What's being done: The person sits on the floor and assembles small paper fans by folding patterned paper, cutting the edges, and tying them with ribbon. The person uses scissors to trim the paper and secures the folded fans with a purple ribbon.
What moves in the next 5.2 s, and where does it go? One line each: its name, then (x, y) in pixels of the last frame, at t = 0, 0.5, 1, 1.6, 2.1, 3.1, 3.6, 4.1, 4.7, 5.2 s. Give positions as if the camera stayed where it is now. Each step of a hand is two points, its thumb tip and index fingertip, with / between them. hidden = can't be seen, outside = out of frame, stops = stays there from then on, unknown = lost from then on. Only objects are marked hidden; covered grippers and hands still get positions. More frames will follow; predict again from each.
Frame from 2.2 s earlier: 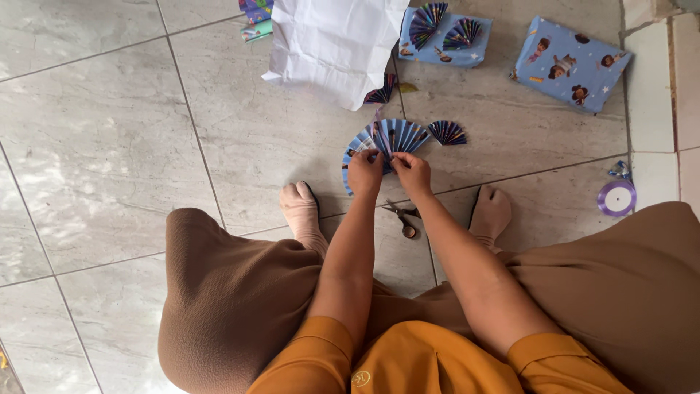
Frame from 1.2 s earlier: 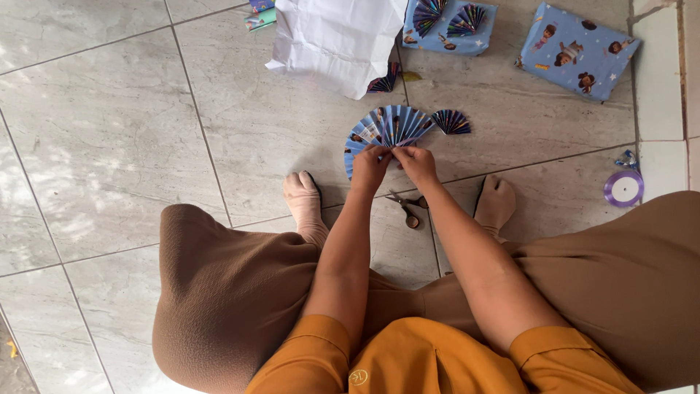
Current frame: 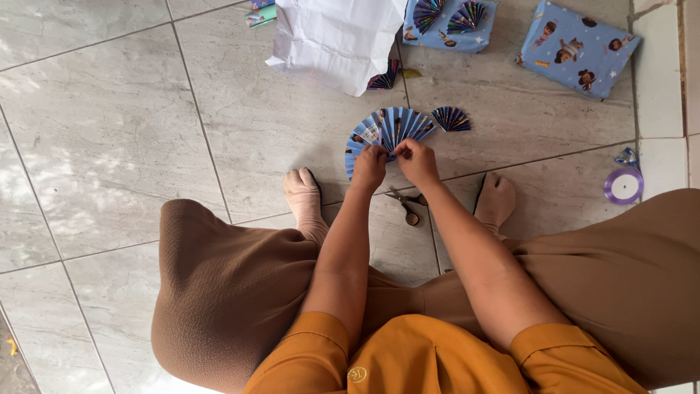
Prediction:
large blue pleated paper fan: (386, 129) (385, 128) (386, 128) (385, 125) (387, 126) (376, 132) (376, 131) (375, 130) (476, 166) (476, 166)
purple wrapping paper sheet with white back: (334, 37) (334, 37) (334, 37) (334, 37) (334, 37) (334, 37) (334, 37) (334, 37) (353, 3) (321, 42)
left hand: (384, 154)/(384, 152) (384, 154)/(385, 153) (375, 146)/(376, 144) (371, 143)/(370, 140) (360, 150)/(364, 131) (385, 158)/(383, 153) (383, 155)/(381, 153) (377, 143)/(370, 129) (349, 121)/(338, 109) (299, 123)/(279, 124)
right hand: (397, 155)/(397, 152) (396, 159)/(394, 151) (400, 162)/(404, 160) (402, 168)/(410, 171) (402, 160)/(401, 156) (393, 166)/(393, 160) (393, 166)/(393, 161) (421, 93)/(457, 78) (359, 64)/(362, 59) (349, 106)/(342, 105)

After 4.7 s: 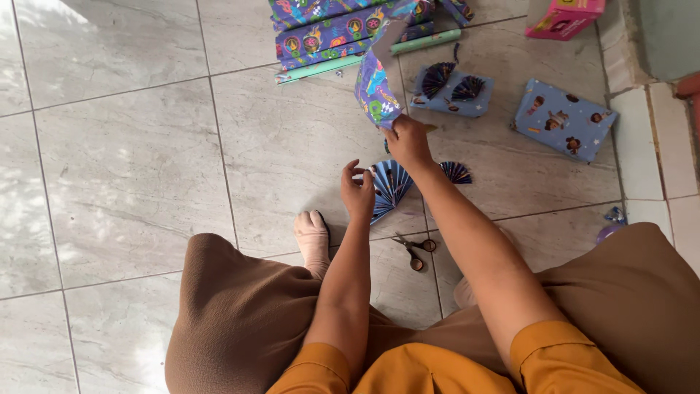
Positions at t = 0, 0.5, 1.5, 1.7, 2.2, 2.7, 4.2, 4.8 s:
large blue pleated paper fan: (388, 184) (388, 184) (388, 184) (388, 184) (388, 184) (388, 184) (388, 184) (502, 223)
purple wrapping paper sheet with white back: (380, 74) (347, 103) (483, 92) (550, 103) (623, 158) (612, 196) (604, 202) (598, 202)
left hand: (367, 173)/(358, 162) (321, 172)/(302, 172) (434, 141)/(424, 118) (492, 149)/(486, 123) (555, 179)/(555, 168) (540, 214)/(533, 201) (467, 197)/(466, 190) (466, 206)/(463, 197)
right hand: (383, 126)/(385, 122) (369, 160)/(362, 159) (501, 166)/(497, 139) (563, 181)/(568, 153) (612, 229)/(626, 200) (589, 225)/(581, 205) (557, 223)/(558, 213) (531, 215)/(529, 207)

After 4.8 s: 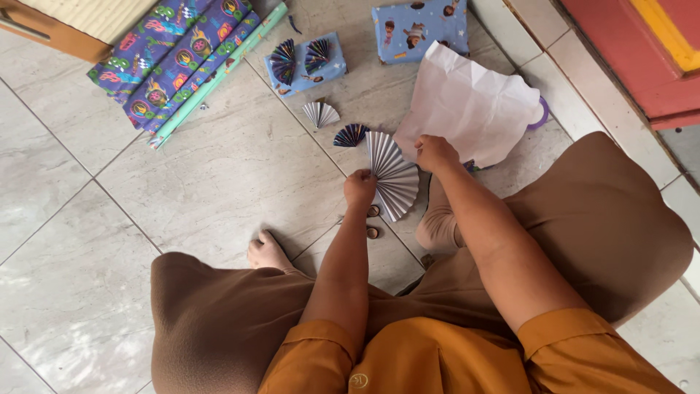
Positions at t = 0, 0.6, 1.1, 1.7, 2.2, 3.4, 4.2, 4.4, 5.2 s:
large blue pleated paper fan: (392, 175) (394, 175) (397, 172) (351, 167) (328, 168) (299, 182) (292, 181) stops
small dark multicolored paper fan: (320, 114) (320, 114) (320, 114) (320, 114) (320, 114) (320, 114) (312, 126) stops
thin purple ribbon piece: hidden hidden hidden (350, 180) hidden hidden (318, 202) stops
left hand: (373, 176)/(367, 171) (380, 176)/(372, 174) (378, 177)/(374, 175) (338, 176)/(345, 174) (329, 172)/(343, 168) (312, 198)/(316, 199) (300, 197)/(280, 203) stops
right hand: (421, 152)/(418, 146) (415, 160)/(418, 153) (415, 161)/(416, 152) (397, 133)/(397, 126) (348, 142)/(348, 117) (326, 176)/(329, 166) (324, 145)/(316, 132) (325, 146)/(314, 135) (322, 118)/(318, 114)

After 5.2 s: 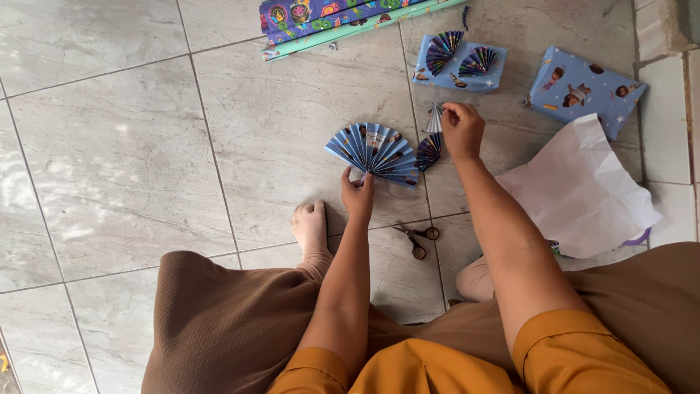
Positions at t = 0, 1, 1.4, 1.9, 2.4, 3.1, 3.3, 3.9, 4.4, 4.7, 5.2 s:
large blue pleated paper fan: (373, 151) (375, 158) (373, 156) (370, 155) (374, 159) (372, 150) (371, 149) (382, 153) (385, 154) (384, 157) (386, 162)
small dark multicolored paper fan: (435, 118) (430, 127) (437, 125) (454, 113) (420, 104) (422, 110) stops
thin purple ribbon piece: (396, 194) (396, 194) (396, 194) (396, 194) (396, 194) (371, 180) (368, 175) (384, 183) (386, 180) (385, 184) (386, 190)
left hand: (370, 175)/(350, 167) (369, 171)/(342, 159) (372, 170)/(344, 158) (373, 171)/(347, 158) (372, 171)/(346, 159) (351, 179)/(350, 172) (363, 176)/(361, 172) (381, 184)/(383, 181) (376, 183)/(378, 182) (373, 185)/(373, 182) (375, 202)/(374, 202)
right hand: (447, 110)/(446, 105) (425, 127)/(435, 111) (431, 132)/(440, 116) (449, 113)/(455, 107) (426, 115)/(431, 106) (415, 146)/(412, 137) (406, 161)/(406, 155) (389, 185)/(392, 180) (396, 182)/(397, 181) stops

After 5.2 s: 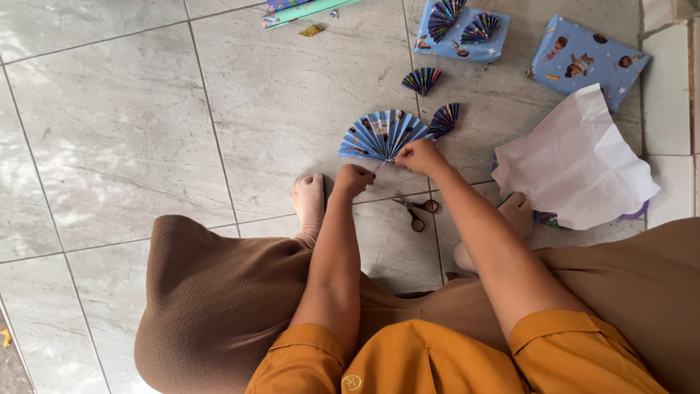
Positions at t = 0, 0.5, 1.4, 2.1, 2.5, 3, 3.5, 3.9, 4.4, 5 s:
large blue pleated paper fan: (384, 135) (380, 128) (386, 120) (388, 119) (384, 123) stops
thin purple ribbon piece: (384, 163) (384, 155) (384, 150) (382, 141) (381, 144) (384, 145) stops
left hand: (373, 176)/(372, 176) (375, 153)/(376, 152) (380, 155)/(378, 158) (375, 143)/(378, 144) (370, 144)/(371, 144) (380, 151)/(375, 144) (382, 152)/(373, 140) (384, 153)/(381, 148) (383, 151)/(383, 146) (382, 151)/(372, 138)
right hand: (396, 159)/(398, 158) (397, 157)/(398, 160) (398, 143)/(397, 145) (394, 144)/(388, 139) (392, 147)/(391, 139) (391, 146)/(388, 140) stops

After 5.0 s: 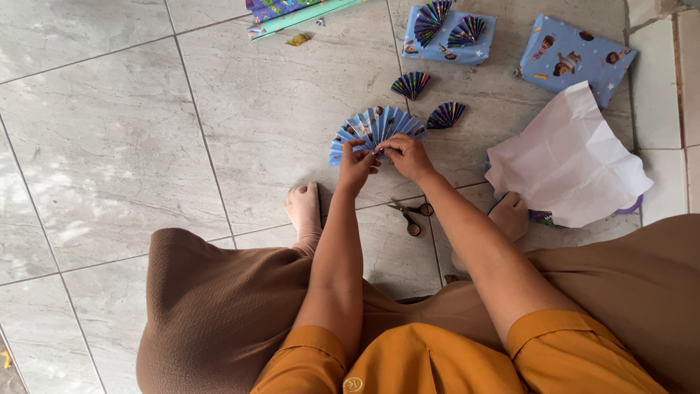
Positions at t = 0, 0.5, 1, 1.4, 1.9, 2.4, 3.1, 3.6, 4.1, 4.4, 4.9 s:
left hand: (374, 154)/(364, 142) (373, 155)/(363, 143) (376, 155)/(367, 142) (374, 154)/(363, 139) (371, 156)/(360, 142) (371, 156)/(360, 144) (366, 153)/(348, 149) (351, 152)/(341, 145) (346, 155)/(336, 150) (346, 157)/(336, 149) (357, 158)/(352, 152)
right hand: (384, 150)/(378, 148) (387, 150)/(379, 147) (383, 152)/(379, 149) (380, 151)/(377, 147) (383, 152)/(379, 146) (383, 153)/(379, 148) (380, 159)/(378, 154) (389, 157)/(388, 153) (391, 158)/(391, 155) (395, 161)/(394, 155) (387, 165)/(385, 156)

